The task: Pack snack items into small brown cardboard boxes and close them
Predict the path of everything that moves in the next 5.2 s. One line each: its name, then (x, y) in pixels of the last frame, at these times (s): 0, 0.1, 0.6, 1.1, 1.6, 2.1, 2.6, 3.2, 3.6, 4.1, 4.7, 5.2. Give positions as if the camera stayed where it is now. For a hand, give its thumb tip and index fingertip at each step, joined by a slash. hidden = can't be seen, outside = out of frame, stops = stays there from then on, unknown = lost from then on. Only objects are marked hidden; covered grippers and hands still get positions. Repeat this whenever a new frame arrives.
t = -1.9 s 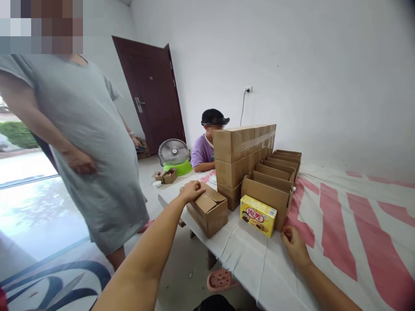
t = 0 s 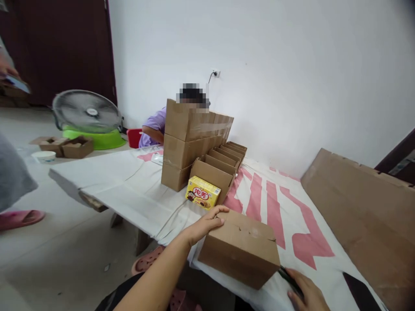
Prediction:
green utility knife: (292, 282) (293, 281) (247, 212) (249, 221) (266, 230) (295, 236) (296, 285) (296, 285) (292, 278) (288, 273) (307, 290) (307, 290)
left hand: (223, 222)/(228, 212) (223, 223)/(228, 212) (221, 225)/(229, 212) (222, 225)/(230, 212) (222, 224)/(229, 213) (222, 224)/(229, 213) (222, 224)/(229, 213) (222, 224)/(229, 212) (222, 223)/(228, 213) (222, 223)/(228, 213) (223, 219)/(225, 203) (225, 235)/(223, 231)
right hand: (289, 284)/(285, 269) (292, 289)/(286, 273) (266, 214)/(255, 208) (265, 219)/(250, 218) (288, 228)/(267, 227) (314, 240)/(296, 233) (296, 262)/(292, 255) (268, 229)/(267, 233) (255, 234)/(255, 239) (292, 276)/(288, 278) (287, 306)/(282, 299) (273, 263)/(274, 251)

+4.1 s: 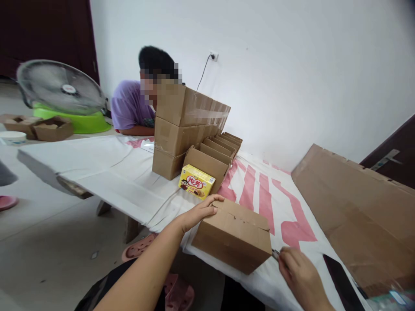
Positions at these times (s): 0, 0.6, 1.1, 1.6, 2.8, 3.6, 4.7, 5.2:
small brown cardboard box: (233, 233) (234, 234) (239, 234) (243, 234) (242, 233) (240, 226) (228, 231) (228, 231)
green utility knife: (278, 256) (293, 267) stops
white snack pouch: hidden hidden hidden (240, 228) (234, 224) (263, 186) (246, 153) (279, 165)
left hand: (217, 211)/(223, 201) (218, 207)/(220, 192) (220, 222)/(218, 218) (208, 241)/(224, 241) (205, 228)/(213, 229) (224, 228)/(227, 211) (240, 151)/(236, 146) (243, 154)/(239, 148)
right hand: (281, 258)/(277, 261) (274, 284)/(270, 279) (265, 248)/(267, 237) (268, 301)/(260, 254) (251, 242)/(246, 225) (280, 183)/(279, 186) (247, 159)/(246, 156) (282, 172)/(281, 166)

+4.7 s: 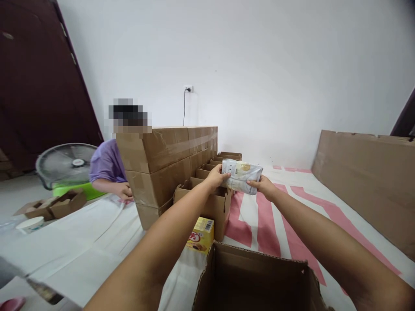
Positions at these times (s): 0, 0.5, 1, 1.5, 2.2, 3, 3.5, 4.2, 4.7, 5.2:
small brown cardboard box: (256, 283) (256, 283) (261, 293) (219, 268) (176, 257) (180, 250) (191, 241) (201, 227) (202, 222) (205, 214)
white snack pouch: (241, 176) (286, 188) (274, 268) outside outside (185, 308) (195, 293) (206, 269) (208, 262) (211, 248)
open brown cardboard box: (209, 206) (209, 206) (209, 206) (209, 206) (209, 206) (201, 201) (202, 198) (209, 191) (210, 188) (212, 183)
left hand: (235, 175)/(229, 168) (231, 186)/(227, 176) outside/(212, 258) outside/(183, 264) outside/(146, 286) outside/(165, 274) (170, 304)/(177, 267) (186, 278)/(189, 248) (190, 273)/(193, 243) (197, 260)/(198, 231)
right hand: (246, 181)/(246, 176) (296, 194)/(292, 182) unknown

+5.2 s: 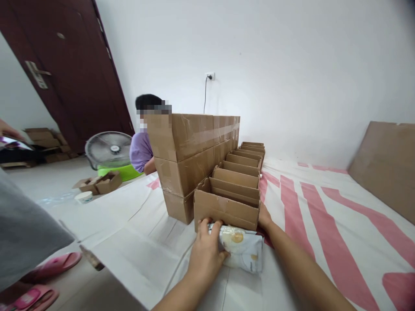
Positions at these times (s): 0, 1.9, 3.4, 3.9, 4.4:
white snack pouch: (237, 247) (218, 230) (220, 227) (221, 225) (223, 225)
left hand: (222, 255)/(222, 225) (216, 235)/(197, 209) (214, 233)/(199, 209) (211, 231)/(200, 210) (209, 232)/(202, 210)
right hand: (247, 208)/(250, 195) (247, 199)/(253, 180) unknown

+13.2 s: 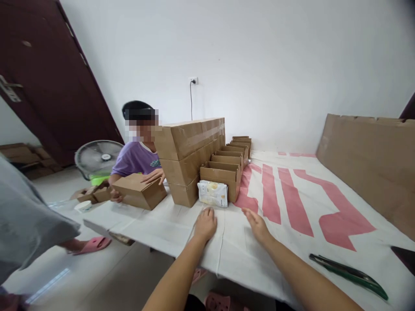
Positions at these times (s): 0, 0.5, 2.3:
small brown cardboard box: (139, 191) (139, 191) (225, 227)
left hand: (215, 218)/(216, 213) (186, 223)/(188, 215) (209, 213)/(212, 207)
right hand: (246, 214)/(242, 211) (243, 237)/(244, 224) (253, 242)/(244, 227)

